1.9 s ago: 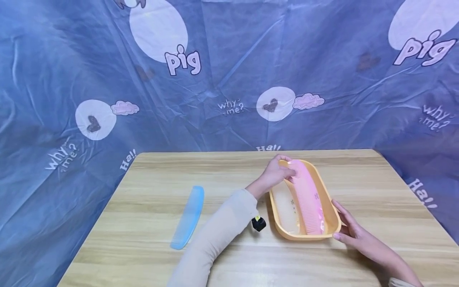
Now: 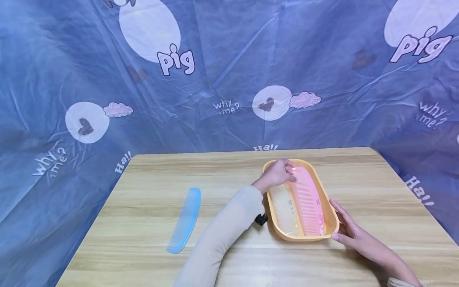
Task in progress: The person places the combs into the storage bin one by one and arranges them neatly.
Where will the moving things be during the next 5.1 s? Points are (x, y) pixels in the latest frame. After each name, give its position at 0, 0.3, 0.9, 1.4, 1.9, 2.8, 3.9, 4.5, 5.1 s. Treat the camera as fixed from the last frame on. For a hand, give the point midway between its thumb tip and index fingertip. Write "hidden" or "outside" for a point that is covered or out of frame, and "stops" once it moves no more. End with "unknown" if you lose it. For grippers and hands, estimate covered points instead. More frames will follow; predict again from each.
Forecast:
left hand: (303, 175) (303, 175) (303, 172) (295, 168) (280, 167) (255, 169) (217, 172) (200, 179) (197, 189)

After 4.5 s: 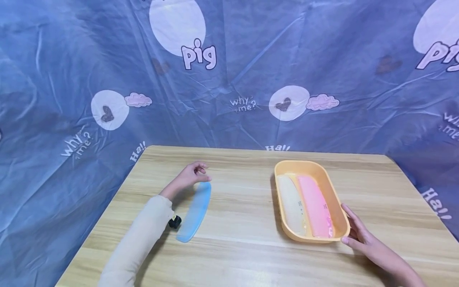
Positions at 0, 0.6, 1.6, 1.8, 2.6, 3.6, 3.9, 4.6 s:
blue comb: (196, 211) (196, 211) (197, 211) (197, 211) (198, 213) (202, 213) (205, 214) (210, 202)
left hand: (212, 174) (208, 183) (206, 188) (206, 188) (206, 190) (210, 188) (213, 187) (213, 173)

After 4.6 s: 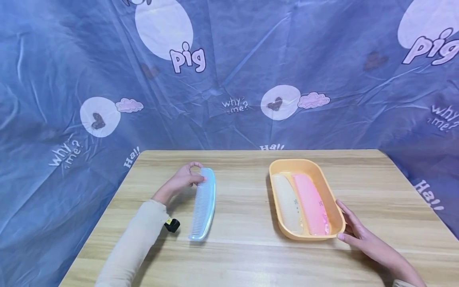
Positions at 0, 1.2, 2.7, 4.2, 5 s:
blue comb: (204, 204) (223, 191) (264, 182) (286, 191) (292, 196)
left hand: (207, 175) (222, 161) (259, 153) (281, 164) (288, 168)

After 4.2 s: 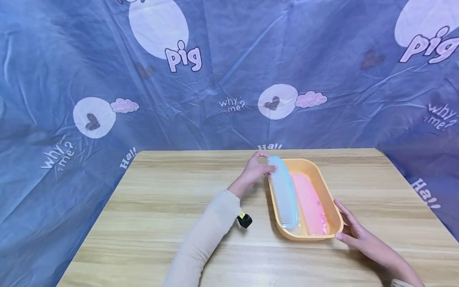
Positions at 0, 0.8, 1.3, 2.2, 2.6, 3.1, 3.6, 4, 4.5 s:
blue comb: (284, 191) (289, 196) (288, 197) (288, 197) (288, 198) (286, 202) stops
left hand: (279, 164) (286, 167) (286, 168) (286, 169) (285, 170) (285, 168) (281, 168) (278, 169) (263, 170)

